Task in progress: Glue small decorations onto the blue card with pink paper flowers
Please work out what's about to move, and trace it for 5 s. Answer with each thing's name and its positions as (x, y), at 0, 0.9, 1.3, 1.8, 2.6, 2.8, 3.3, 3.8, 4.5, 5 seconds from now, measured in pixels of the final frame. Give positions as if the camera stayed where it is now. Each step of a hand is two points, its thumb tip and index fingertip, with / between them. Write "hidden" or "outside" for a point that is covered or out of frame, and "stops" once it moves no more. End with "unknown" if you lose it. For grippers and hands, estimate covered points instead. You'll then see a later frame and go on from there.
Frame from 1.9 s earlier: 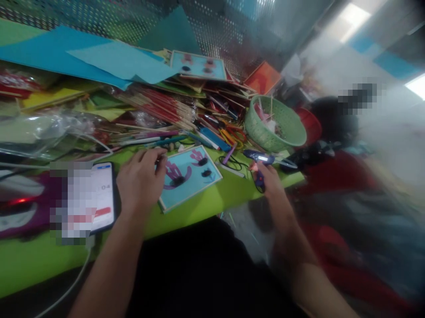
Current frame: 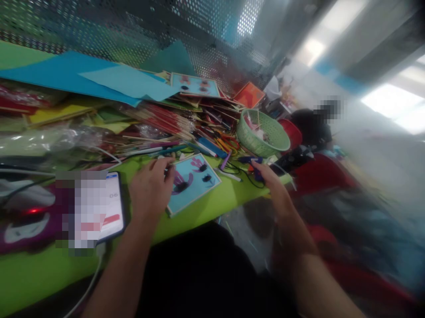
blue hot glue gun: (255, 166) hidden hidden (245, 164) stops
purple pen-like tool: (225, 161) (202, 147) (191, 140) stops
left hand: (172, 167)/(174, 161) (170, 160)/(169, 156) (168, 159)/(165, 155) (177, 163)/(174, 157) (181, 163)/(178, 158) (181, 163)/(179, 159) (180, 164)/(178, 158) (177, 161)/(177, 159) (177, 161)/(174, 160) (177, 162)/(173, 159)
right hand: (250, 159)/(250, 168) (229, 158)/(224, 158) (201, 139)/(191, 135) (176, 162)/(181, 165) (181, 160)/(188, 169) (183, 161)/(190, 169) (180, 159)/(188, 168) (178, 161)/(184, 166) (177, 164)/(179, 161) (177, 164)/(178, 159)

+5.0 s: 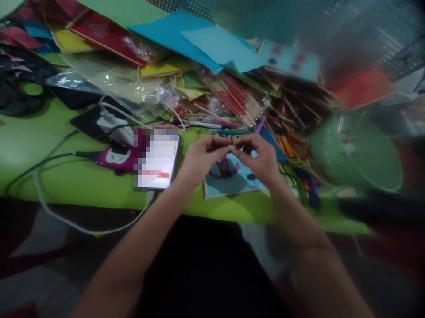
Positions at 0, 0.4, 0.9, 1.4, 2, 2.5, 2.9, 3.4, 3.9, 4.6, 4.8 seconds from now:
left hand: (235, 148)/(230, 142) (234, 148)/(231, 144) (233, 148)/(231, 147) (231, 148)/(231, 147) (212, 133)/(207, 138) (220, 138)/(214, 138) (215, 132)/(215, 137) (232, 146)/(232, 146) stops
right hand: (233, 150)/(235, 145) (233, 150)/(235, 146) (234, 150)/(234, 149) (234, 150)/(235, 149) (241, 143)/(247, 139) (240, 143)/(246, 140) (237, 146)/(243, 141) (234, 149)/(235, 144) stops

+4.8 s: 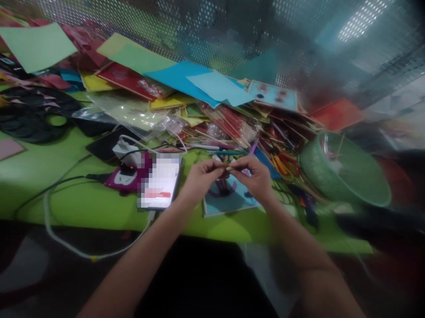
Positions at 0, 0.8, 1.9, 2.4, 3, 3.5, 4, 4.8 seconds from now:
small cream decoration: (228, 168) (231, 166) (227, 167) (228, 169) (222, 175) stops
left hand: (229, 169)/(228, 166) (231, 169)/(229, 167) (224, 168)/(227, 170) (203, 149)/(202, 163) (204, 149)/(203, 161) (203, 149)/(203, 161) (206, 151)/(195, 167) (211, 218)/(220, 211)
right hand: (231, 170)/(232, 167) (231, 170)/(234, 166) (230, 171)/(228, 167) (228, 170)/(226, 166) (226, 177)/(217, 173) (227, 177)/(221, 172) (250, 154)/(250, 158) (234, 165)/(232, 164)

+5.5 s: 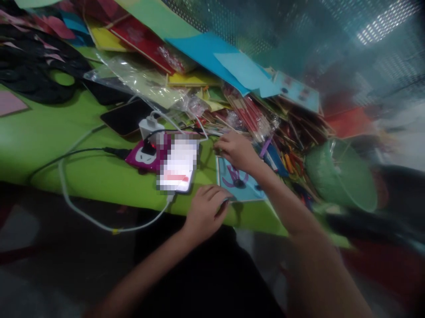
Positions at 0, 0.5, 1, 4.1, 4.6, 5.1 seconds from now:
small pale decoration: (216, 148) (230, 149) (230, 164) (237, 169) stops
right hand: (220, 149)/(215, 150) (234, 156)/(230, 152) (229, 167)/(229, 166) unknown

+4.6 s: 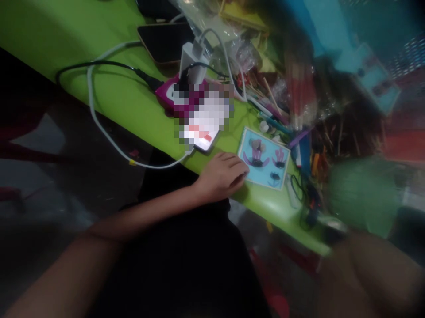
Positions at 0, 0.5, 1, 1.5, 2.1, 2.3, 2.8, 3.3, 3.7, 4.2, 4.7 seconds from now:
small cream decoration: (256, 145) (256, 145) hidden hidden (263, 148) (263, 148) (273, 147) (269, 149) (268, 151) (268, 150) (261, 146)
left hand: (245, 174)/(246, 174) (246, 174)/(250, 173) (252, 167)/(258, 166) (248, 165)/(255, 164) (247, 164)/(253, 164) (248, 164)/(254, 164) (273, 153)/(270, 149) (267, 151)/(270, 147) (265, 153)/(268, 151) (267, 153)/(269, 148) (267, 150)/(264, 145)

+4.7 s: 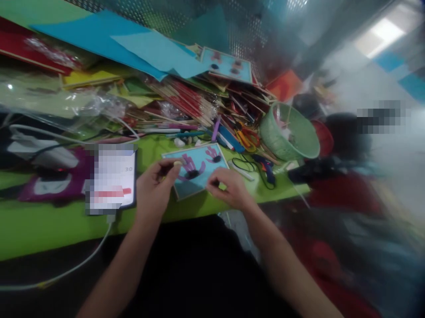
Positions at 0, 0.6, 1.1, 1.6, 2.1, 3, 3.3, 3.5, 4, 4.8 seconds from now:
blue hot glue gun: (265, 166) (265, 163) (294, 154) (262, 158) (222, 165) (219, 166) stops
left hand: (181, 165)/(179, 161) (177, 164)/(171, 158) (177, 163)/(174, 153) (174, 164)/(175, 159) stops
right hand: (207, 182)/(210, 189) (264, 171)/(271, 163) (285, 169)/(291, 162) (257, 172)/(249, 164) (217, 175)/(212, 178) (212, 177)/(213, 180) stops

